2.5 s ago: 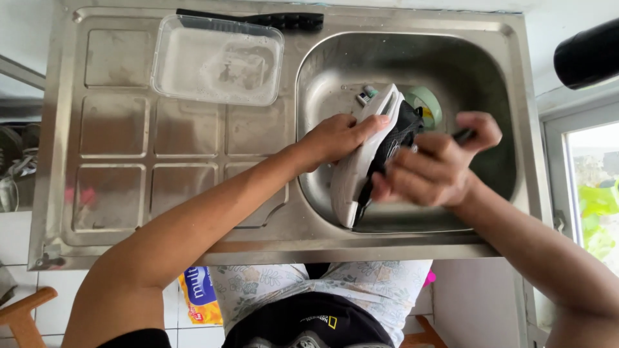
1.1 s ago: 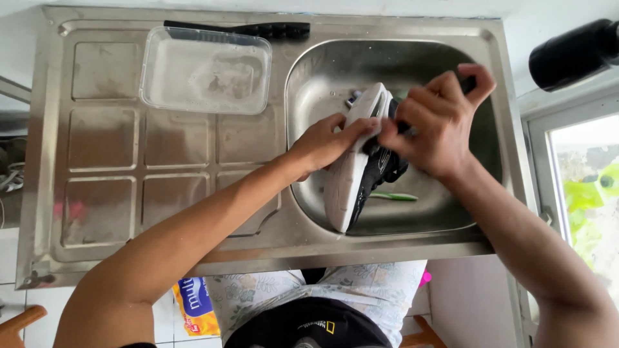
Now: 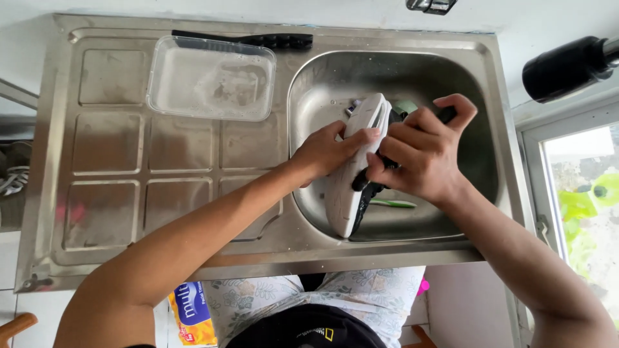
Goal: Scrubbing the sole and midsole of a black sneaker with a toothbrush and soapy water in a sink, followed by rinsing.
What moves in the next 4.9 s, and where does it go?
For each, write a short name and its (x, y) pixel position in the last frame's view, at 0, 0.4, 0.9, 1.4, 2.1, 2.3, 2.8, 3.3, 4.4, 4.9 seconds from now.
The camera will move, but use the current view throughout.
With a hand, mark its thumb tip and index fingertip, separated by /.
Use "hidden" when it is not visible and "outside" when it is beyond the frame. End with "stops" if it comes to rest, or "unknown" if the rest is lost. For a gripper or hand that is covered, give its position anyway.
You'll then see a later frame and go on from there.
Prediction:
small black scrub brush: (404, 148) (418, 125) (421, 126) (421, 127) (417, 135) (404, 149) (408, 148) (407, 155) (402, 163) (397, 168)
right hand: (370, 147)/(395, 158) (385, 115)/(412, 136) (390, 115)/(414, 135) (388, 120)/(411, 136) (386, 133)/(408, 146) (369, 145)/(396, 158) (376, 145)/(400, 157) (376, 155)/(396, 166) (372, 168)/(399, 177) (370, 172)/(394, 185)

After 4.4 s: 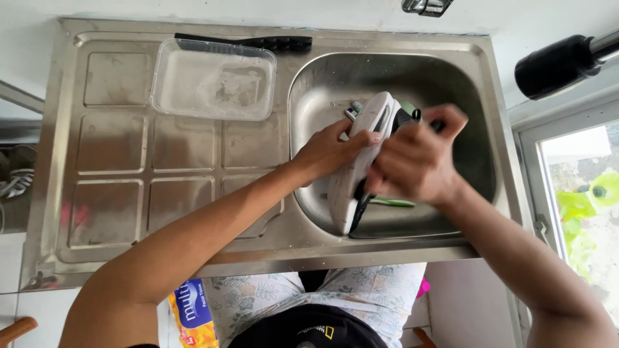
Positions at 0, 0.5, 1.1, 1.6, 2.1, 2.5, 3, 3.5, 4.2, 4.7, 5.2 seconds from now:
black sneaker with white sole: (362, 162) (360, 163) (359, 162) (361, 158) (346, 91) (351, 82) (355, 76) (357, 79) (372, 107) (455, 110) (479, 98)
small black scrub brush: (399, 159) (394, 165) (395, 160) (394, 154) (403, 162) (401, 196) (409, 182) stops
chrome faucet lever: (436, 7) (436, 7) (436, 7) (436, 7) (436, 7) (436, 7) (436, 7) (436, 7) outside (453, 8) (453, 8)
left hand: (378, 132)/(362, 144) (376, 131)/(361, 144) (378, 131)/(361, 144) (378, 139)/(356, 140) (337, 86)/(324, 88) (343, 97)/(329, 77) (342, 94)/(330, 75) (341, 100)/(338, 84) (368, 117)/(356, 107) (458, 95)/(437, 83) (449, 124)/(448, 89)
right hand: (370, 166)/(396, 174) (368, 169)/(391, 182) (366, 166)/(393, 175) (363, 156)/(383, 161) (409, 159)/(413, 160) (382, 189)/(390, 184) (425, 284)/(399, 282) (398, 255)/(382, 243) (460, 15)/(462, 9) (491, 55)/(470, 59) (517, 34)/(484, 51)

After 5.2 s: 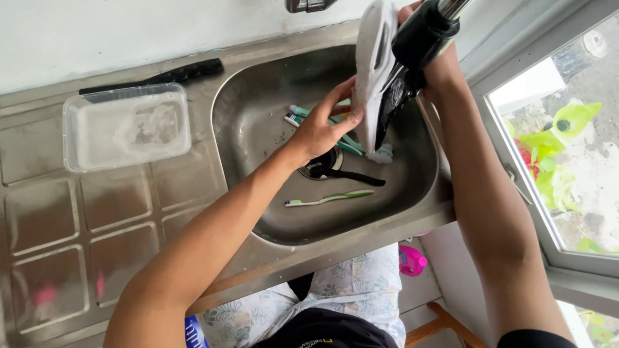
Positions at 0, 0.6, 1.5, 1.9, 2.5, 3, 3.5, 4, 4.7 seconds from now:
black sneaker with white sole: (387, 77) (374, 81) (357, 117) (355, 112) (354, 107) (352, 99) (380, 120) (343, 137) (340, 150)
left hand: (365, 109)/(359, 75) (357, 95)/(353, 78) (348, 91)/(329, 87) (336, 85)/(337, 67) (327, 77)/(339, 62) (356, 104)/(334, 57) (363, 140)/(377, 76) (334, 108)/(363, 96) (337, 114)/(369, 129)
right hand: (395, 9)/(378, 31) (389, 13)/(369, 47) (374, 28)/(338, 73) (372, 39)/(338, 65) (368, 31)/(375, 48) (375, 40)/(387, 46) (375, 52)/(362, 83) (360, 64)/(351, 90) (345, 106)/(343, 117)

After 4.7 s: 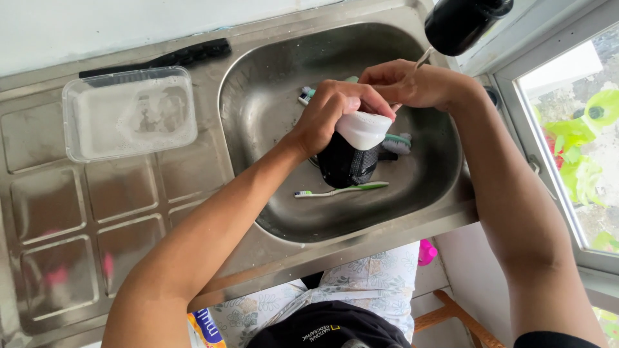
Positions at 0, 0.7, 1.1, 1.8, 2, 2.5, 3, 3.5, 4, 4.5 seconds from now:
black sneaker with white sole: (355, 143) (333, 153) (340, 88) (337, 87) (337, 87) (356, 116) (353, 117) (343, 80) (348, 86) (347, 94)
left hand: (353, 105)/(388, 122) (326, 57)/(364, 116) (268, 38)/(322, 25) (277, 107)/(320, 106) (291, 118)/(298, 120) (325, 153)/(312, 153) (322, 151)/(310, 152) (283, 121)/(288, 82) (261, 119)/(273, 79) (266, 130)/(281, 85)
right hand: (361, 94)/(359, 106) (358, 113)/(349, 124) (377, 95)/(344, 89) (411, 14)/(383, 56) (386, 37)/(367, 53) (362, 68)/(346, 70) (360, 69)/(343, 72) (403, 8)/(377, 20) (438, 1)/(411, 19) (438, 9)/(409, 29)

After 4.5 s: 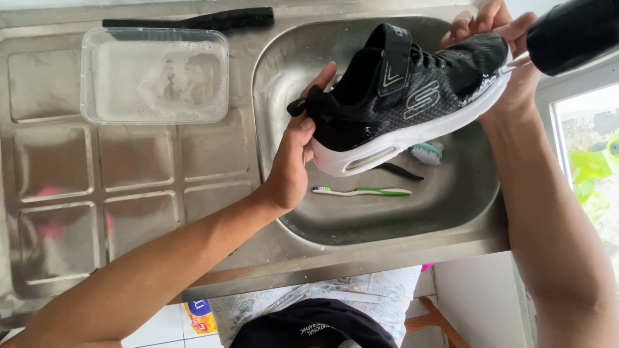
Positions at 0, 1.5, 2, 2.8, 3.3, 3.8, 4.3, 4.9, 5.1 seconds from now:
black sneaker with white sole: (404, 97) (331, 110) (308, 105) (301, 104) (297, 97) (306, 109) (314, 141) (302, 112) (300, 115)
teal and white toothbrush: (393, 142) (393, 142) (393, 142) (379, 122) (372, 112) (386, 103) (365, 46) (371, 119) (370, 149)
left hand: (310, 124)/(332, 75) (329, 162)/(325, 161) (318, 161)/(304, 172) (313, 147)/(304, 157) (308, 137)/(301, 147) (315, 142)/(309, 152) (322, 159)/(327, 153) (315, 138)/(311, 142) (307, 136)/(309, 136)
right hand: (533, 18)/(484, 34) (427, 46)/(414, 55) unknown

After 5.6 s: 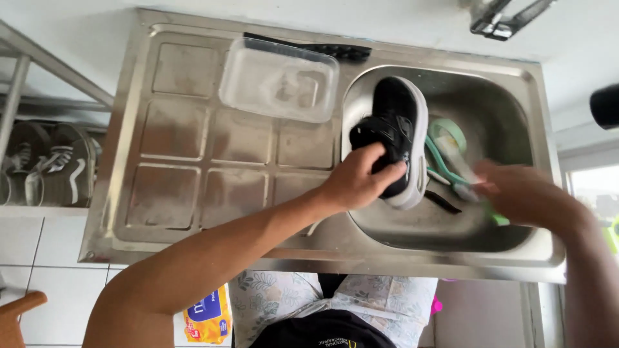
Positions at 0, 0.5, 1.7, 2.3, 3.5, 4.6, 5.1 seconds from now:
black sneaker with white sole: (395, 140) (398, 165) (410, 125) (413, 118) (412, 122) (415, 125) (412, 130)
green and white toothbrush: (474, 184) (354, 76) (451, 154) (441, 156) (452, 144) (485, 115) (489, 111)
right hand: (480, 194)/(483, 191) (372, 68)/(377, 67) (465, 131)/(469, 143) (459, 128)/(459, 134) (483, 116)/(480, 117) (494, 105)/(496, 120) (495, 102)/(492, 111)

